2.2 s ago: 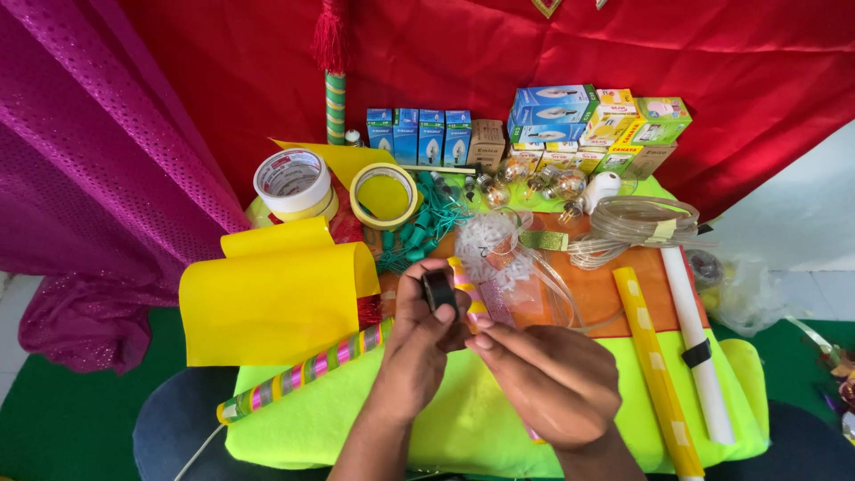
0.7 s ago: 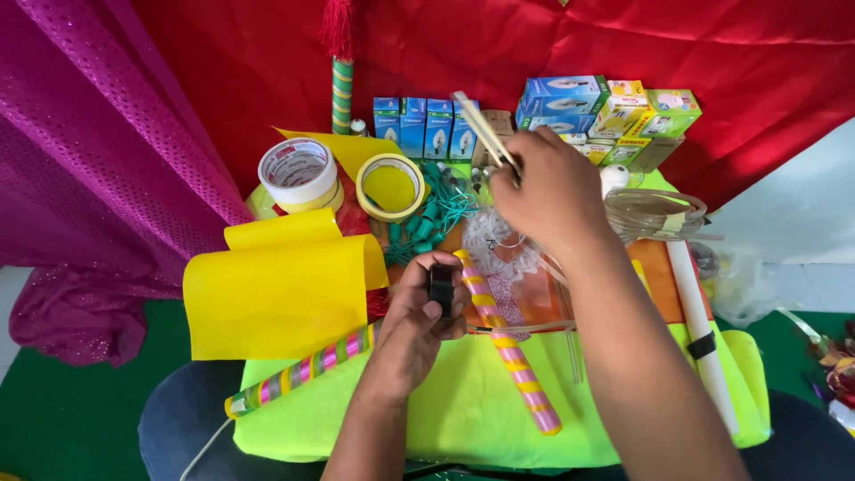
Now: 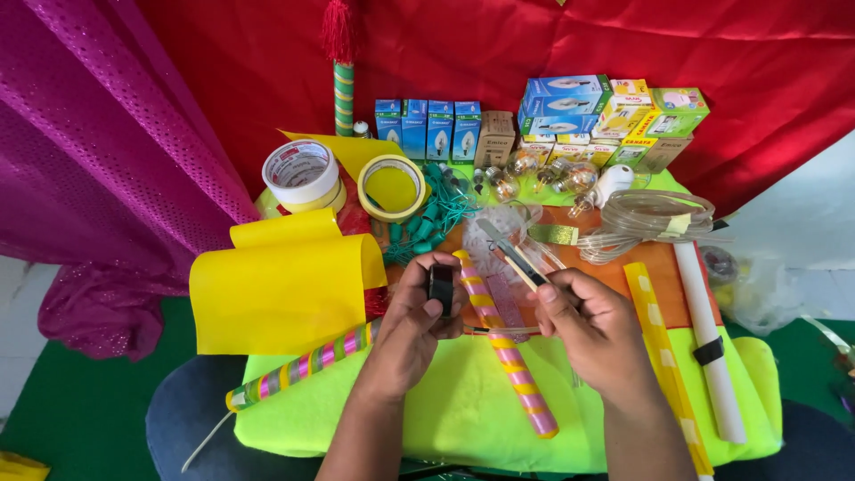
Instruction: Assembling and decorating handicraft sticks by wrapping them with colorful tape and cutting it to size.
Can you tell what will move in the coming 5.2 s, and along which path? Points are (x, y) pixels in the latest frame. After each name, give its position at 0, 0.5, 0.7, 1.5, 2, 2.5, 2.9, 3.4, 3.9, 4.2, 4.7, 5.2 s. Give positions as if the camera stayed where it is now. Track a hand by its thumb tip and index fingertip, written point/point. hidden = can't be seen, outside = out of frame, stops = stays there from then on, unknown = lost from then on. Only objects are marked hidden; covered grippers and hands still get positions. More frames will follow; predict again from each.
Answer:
black electrical tape roll: (441, 287) (435, 286) (433, 286) (427, 284) (431, 283) (454, 290) (464, 297) (446, 292) stops
cream utility knife: (522, 263) (532, 269) (532, 279) (543, 301) (529, 303) (526, 299) (537, 298) (556, 270) (548, 275) (548, 255) (458, 151) (445, 162)
left hand: (440, 303)/(457, 266) (431, 300)/(452, 267) (429, 298)/(451, 267) (419, 289)/(441, 262) (429, 291)/(446, 261) (459, 307)/(468, 271) (468, 312)/(480, 276) (448, 308)/(462, 278) (443, 309)/(458, 275) (441, 313)/(460, 271) (444, 315)/(461, 263) (446, 297)/(460, 267)
right hand: (544, 290)/(536, 304) (549, 296)/(539, 285) (551, 297)/(546, 304) (550, 316)/(549, 294) (533, 316)/(535, 295) (529, 311)/(531, 289) (525, 310)/(548, 288) (559, 283)/(554, 289) (556, 298)/(539, 299) (561, 283)/(528, 260) (483, 156)/(457, 147) (438, 147)/(429, 135)

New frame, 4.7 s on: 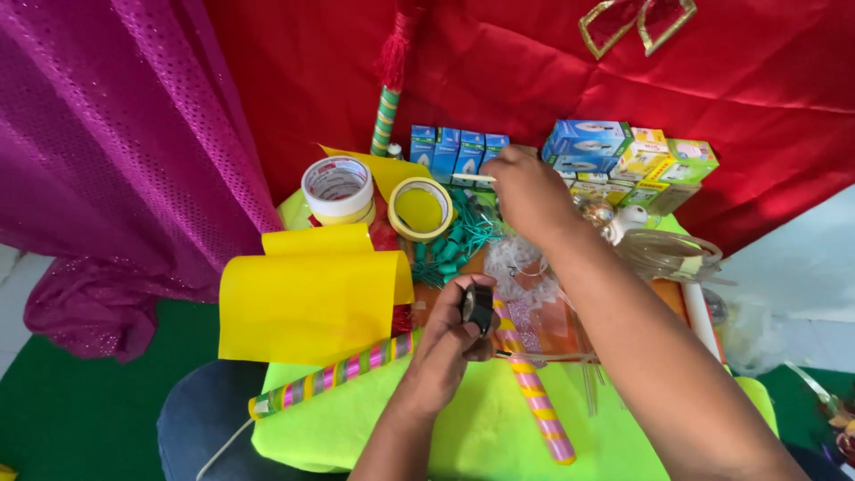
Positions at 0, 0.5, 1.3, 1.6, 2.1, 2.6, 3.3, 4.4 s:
black electrical tape roll: (477, 307) (477, 306) (528, 349) (522, 342) (517, 336) (515, 338) (508, 338) (389, 296)
cut piece of black tape: hidden hidden hidden (657, 376) (747, 399) (725, 402) (719, 400) (710, 411)
left hand: (474, 335)/(491, 286) (480, 317)/(492, 289) (522, 368)/(540, 336) (521, 381)/(536, 328) (513, 364)/(528, 319) (510, 364)/(527, 320) (491, 342)/(524, 316) (369, 300)/(404, 257)
right hand: (509, 187)/(484, 176) (474, 175)/(466, 163) (553, 357)/(555, 353) (655, 380)/(657, 375) (748, 406)/(746, 429) (728, 410)/(725, 429) (710, 399)/(731, 434) (411, 319)/(407, 297)

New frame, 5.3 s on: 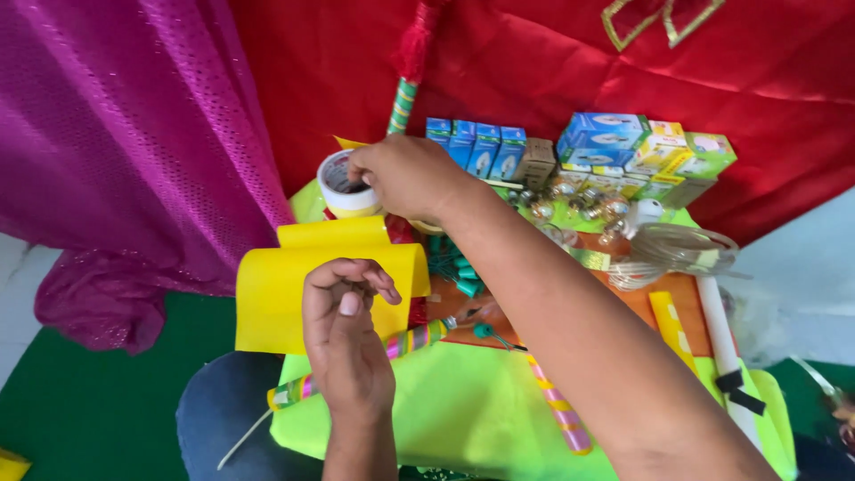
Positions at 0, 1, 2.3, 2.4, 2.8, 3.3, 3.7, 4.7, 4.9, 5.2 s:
cut piece of black tape: (747, 401) hidden (743, 393) (741, 392) (749, 394) (753, 396) (766, 401) (558, 319) (560, 317) (582, 312)
clear wire with green socket: (508, 345) (508, 345) (508, 345) (508, 345) (508, 345) (508, 345) (508, 345) (527, 350) (528, 348) (536, 340)
left hand: (354, 300)/(361, 273) (519, 306)/(524, 300) (514, 304)/(520, 301) (514, 303)/(520, 300) (515, 306)/(522, 300) (516, 305)/(521, 300) (513, 304)/(520, 301) (495, 341)/(513, 336) (509, 339)/(514, 341) (521, 335)/(533, 327)
right hand: (368, 178)/(356, 179) (671, 369)/(664, 355) (756, 404)/(751, 415) (746, 404)/(746, 415) (742, 383)/(750, 401) (734, 409)/(742, 420) (735, 418)/(744, 420) (535, 361)/(548, 325) (538, 356)/(549, 323) (544, 351)/(563, 317)

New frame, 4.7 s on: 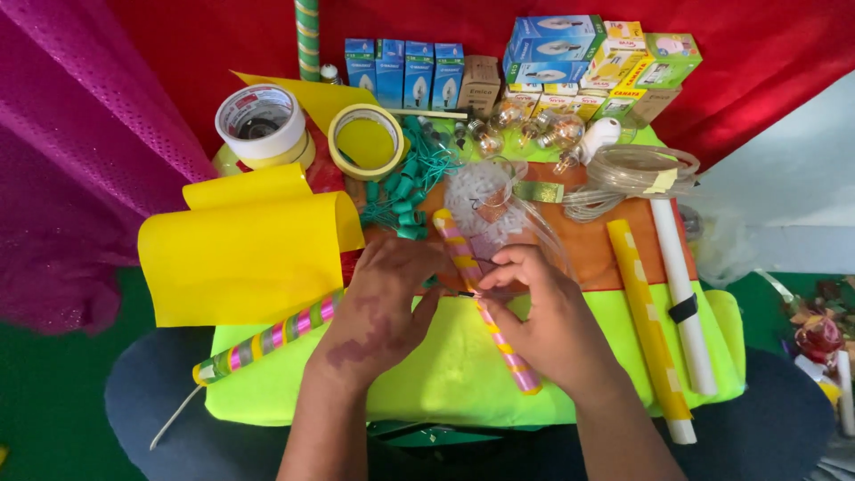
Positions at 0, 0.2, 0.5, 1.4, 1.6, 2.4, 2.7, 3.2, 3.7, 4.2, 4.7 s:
cut piece of black tape: (489, 262) (489, 260) (504, 254) (530, 226) (529, 236) (546, 245) (537, 249) (521, 254) (530, 257) (527, 258) (531, 263)
clear wire with green socket: (481, 294) (484, 292) (492, 283) (500, 264) (500, 267) (505, 269) (504, 269) (506, 276) stops
left hand: (435, 290)/(453, 284) (451, 287)/(456, 289) (461, 282)/(472, 272) (473, 271)/(472, 257) (471, 270)/(458, 255) (487, 283)/(483, 266) (488, 281)/(484, 264) (491, 285)/(492, 267) (490, 287)/(490, 274) (490, 288)/(491, 278) (484, 298)/(494, 293)
right hand: (483, 306)/(495, 267) (484, 301)/(495, 265) (489, 296)/(507, 258) (499, 276)/(543, 233) (495, 281)/(540, 245) (509, 277)/(552, 251) (506, 279)/(551, 255) (499, 290)/(540, 262) (497, 295)/(538, 259) (498, 292)/(533, 260) (501, 293)/(536, 266)

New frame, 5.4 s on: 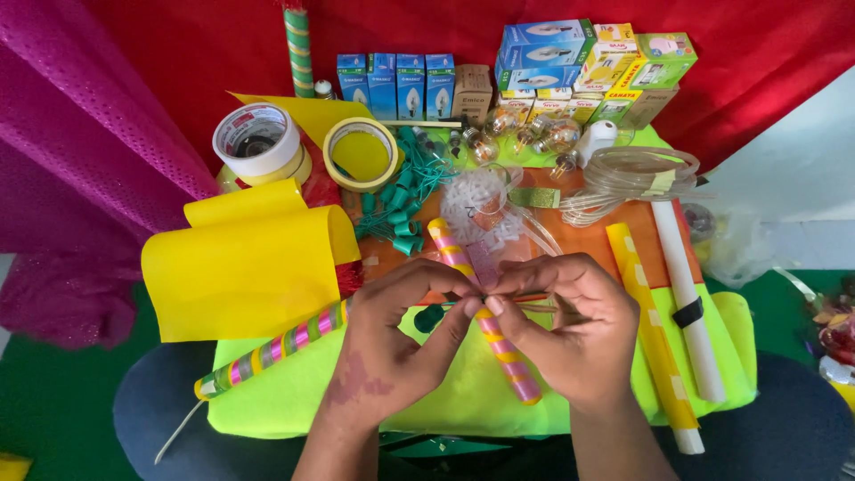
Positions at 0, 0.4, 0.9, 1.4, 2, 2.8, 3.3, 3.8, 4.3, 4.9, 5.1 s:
cut piece of black tape: (530, 295) (528, 296) (531, 297) hidden hidden hidden hidden hidden hidden (489, 305) (491, 309)
clear wire with green socket: (497, 299) (496, 300) (499, 305) (497, 306) (497, 310) (495, 312) (495, 318) (484, 340) (489, 307) (480, 311) (479, 308)
left hand: (481, 300)/(476, 298) (475, 305)/(469, 298) (474, 305)/(472, 299) (478, 303)/(479, 299) (470, 305)/(477, 314) (480, 310)/(481, 307) (471, 311)/(479, 315) (443, 335)/(445, 334) (454, 316)/(458, 309) stops
right hand: (490, 306)/(520, 288) (488, 303)/(509, 290) (493, 308)/(519, 289) (495, 310)/(528, 296) (491, 314)/(523, 294) (490, 314)/(518, 310) (503, 320)/(516, 297) (510, 351)/(518, 323) (509, 327)/(515, 287) (484, 318)/(485, 285) (485, 307)/(491, 301)

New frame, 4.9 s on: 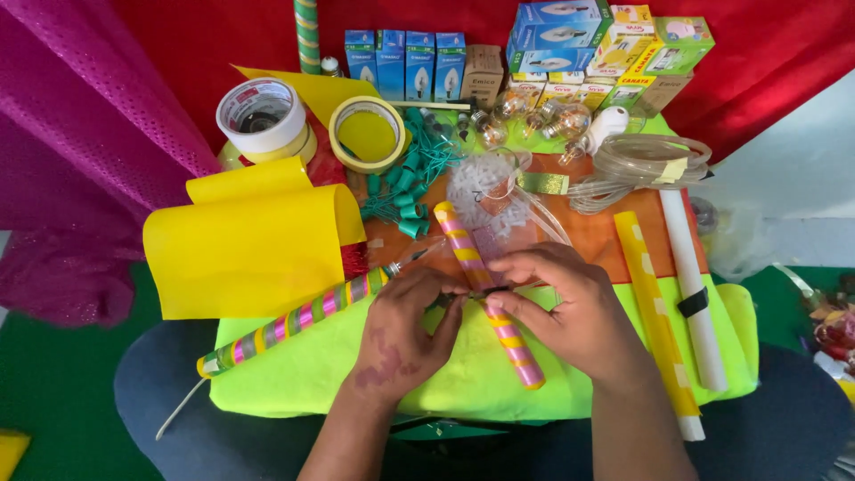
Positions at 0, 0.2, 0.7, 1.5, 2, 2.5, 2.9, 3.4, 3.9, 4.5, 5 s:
cut piece of black tape: (496, 289) (498, 293) (503, 304) (512, 321) (550, 291) (594, 256) (566, 277) (581, 296) (559, 222) (508, 269) (487, 287)
clear wire with green socket: (486, 295) (485, 292) (484, 302) (483, 316) (503, 306) (518, 309) (512, 315) (516, 316) (498, 264) (472, 267) (479, 272)
left hand: (459, 298)/(461, 295) (460, 299)/(462, 295) (466, 307)/(473, 300) (460, 314)/(470, 306) (460, 317)/(466, 309) (469, 335)/(475, 329) (478, 345)/(479, 337) (488, 344)/(487, 342) (499, 314)/(492, 303) (482, 296)/(483, 294) (475, 294)/(491, 288)
right hand: (490, 302)/(493, 269) (492, 291)/(498, 285) (482, 312)/(494, 308) (483, 312)/(488, 317) (525, 304)/(541, 288) (554, 275)/(599, 253) (518, 298)/(565, 294) (521, 299)/(570, 301) (498, 245)/(534, 231) (520, 275)/(513, 268) (501, 289)/(489, 276)

